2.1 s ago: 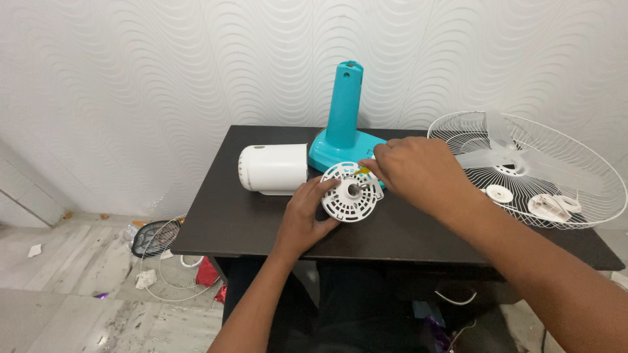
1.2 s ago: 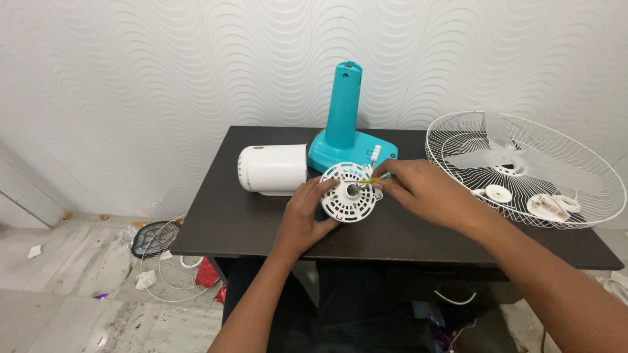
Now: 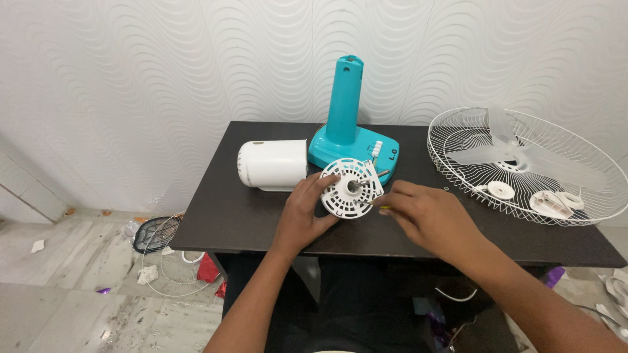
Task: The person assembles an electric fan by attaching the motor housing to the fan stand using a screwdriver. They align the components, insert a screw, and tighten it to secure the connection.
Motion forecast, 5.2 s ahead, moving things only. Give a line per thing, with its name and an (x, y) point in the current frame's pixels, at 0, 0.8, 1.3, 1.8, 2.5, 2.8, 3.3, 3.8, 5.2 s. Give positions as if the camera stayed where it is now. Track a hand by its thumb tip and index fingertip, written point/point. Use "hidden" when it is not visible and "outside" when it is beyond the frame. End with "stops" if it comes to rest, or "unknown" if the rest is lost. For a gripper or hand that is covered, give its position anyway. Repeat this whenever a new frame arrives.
yellow screwdriver: (384, 209) (376, 202) (373, 203) (372, 203) (371, 202) (368, 205) (371, 202) hidden (398, 196)
right hand: (385, 214)/(376, 205) (378, 213)/(386, 202) (376, 212)/(382, 193) (375, 215)/(379, 194) (386, 207)/(383, 197) (369, 211)/(387, 208) (392, 210)/(390, 204) (382, 210)/(379, 204) (399, 189)/(401, 203)

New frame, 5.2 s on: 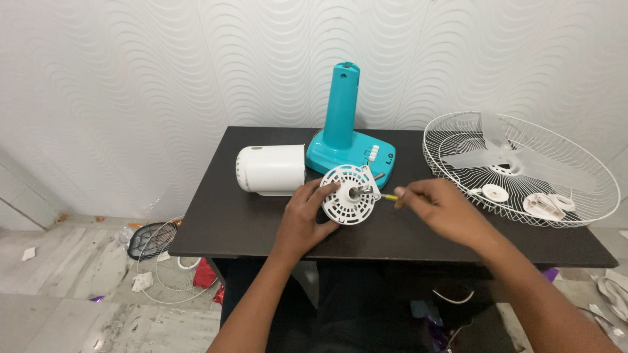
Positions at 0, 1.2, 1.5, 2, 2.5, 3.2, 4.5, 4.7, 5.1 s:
yellow screwdriver: (394, 198) (379, 182) (365, 181) (365, 178) (363, 180) (410, 157) (419, 203) stops
small metal screw: hidden hidden hidden hidden hidden (429, 194) hidden hidden (421, 180)
right hand: (396, 191)/(397, 206) (379, 194)/(381, 175) (372, 179)/(390, 177) (370, 181)/(391, 177) (366, 179)/(392, 176) (419, 163)/(427, 169) (428, 198)/(432, 193) (430, 196)/(432, 196) (421, 183)/(425, 178)

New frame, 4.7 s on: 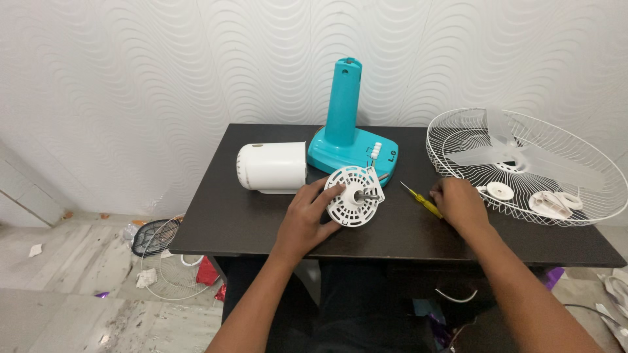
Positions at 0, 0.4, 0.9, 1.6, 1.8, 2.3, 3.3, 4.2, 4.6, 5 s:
fan motor with round white vented cover: (352, 196) (351, 193) (347, 193) (344, 193) (344, 193) (344, 194) (337, 193) stops
small metal screw: hidden (424, 178) (343, 186) (343, 196) (341, 198) (339, 199) hidden hidden hidden hidden
right hand: (433, 194)/(435, 195) (423, 181)/(427, 176) (355, 193)/(343, 180) (347, 201)/(346, 193) (346, 205)/(347, 197) (344, 204)/(345, 199) (347, 193)/(344, 188) (340, 203)/(346, 194) stops

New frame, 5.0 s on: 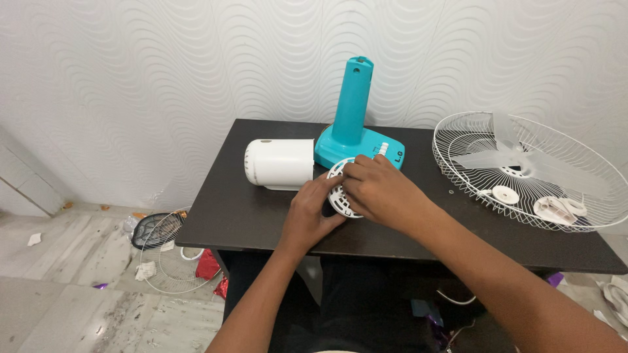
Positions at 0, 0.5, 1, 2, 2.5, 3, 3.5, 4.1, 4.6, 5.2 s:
yellow screwdriver: (429, 203) (429, 203) (429, 203) (429, 203) (440, 183) (388, 203) (378, 205) (381, 204) (372, 203) (376, 197)
fan motor with round white vented cover: (342, 188) (344, 190) (344, 189) (355, 187) stops
right hand: (349, 199)/(354, 194) (350, 201)/(353, 194) (355, 198)/(354, 194) (416, 175)/(418, 172) (435, 185)/(434, 174) (382, 207)/(376, 191) (383, 208)/(373, 191) (380, 210)/(381, 188) (365, 207)/(386, 205) (367, 201)/(388, 199)

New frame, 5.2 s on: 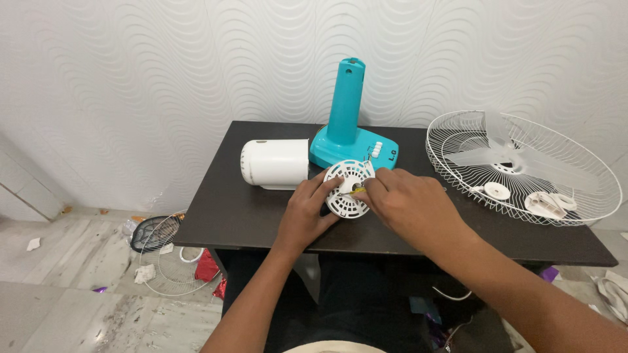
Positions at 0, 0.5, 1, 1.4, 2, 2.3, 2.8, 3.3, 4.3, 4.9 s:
yellow screwdriver: (359, 190) (362, 193) (368, 195) (365, 194) (367, 200) (371, 207) (364, 207) (362, 198) stops
right hand: (359, 198)/(380, 195) (359, 202)/(374, 187) (357, 201)/(372, 189) (370, 204)/(382, 193) (373, 218)/(375, 201) (368, 214)/(384, 209) (360, 217)/(380, 213) (362, 206)/(384, 206) (362, 211)/(371, 193) (374, 206)/(368, 193)

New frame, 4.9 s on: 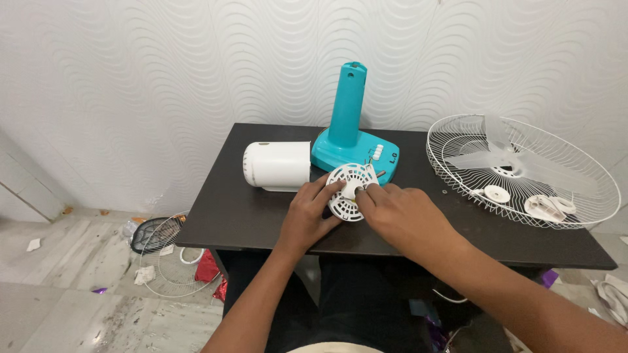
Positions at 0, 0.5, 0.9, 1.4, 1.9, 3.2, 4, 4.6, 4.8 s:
yellow screwdriver: (361, 201) (359, 198) (356, 198) (359, 199) hidden (384, 212) (375, 210) (380, 212) (405, 213)
right hand: (375, 210)/(369, 197) (355, 206)/(375, 203) (373, 207)/(367, 195) (364, 211)/(371, 194) (368, 208)/(374, 205) (390, 222)/(383, 209) (382, 219)/(379, 211) (380, 215)/(380, 210) (397, 218)/(397, 208)

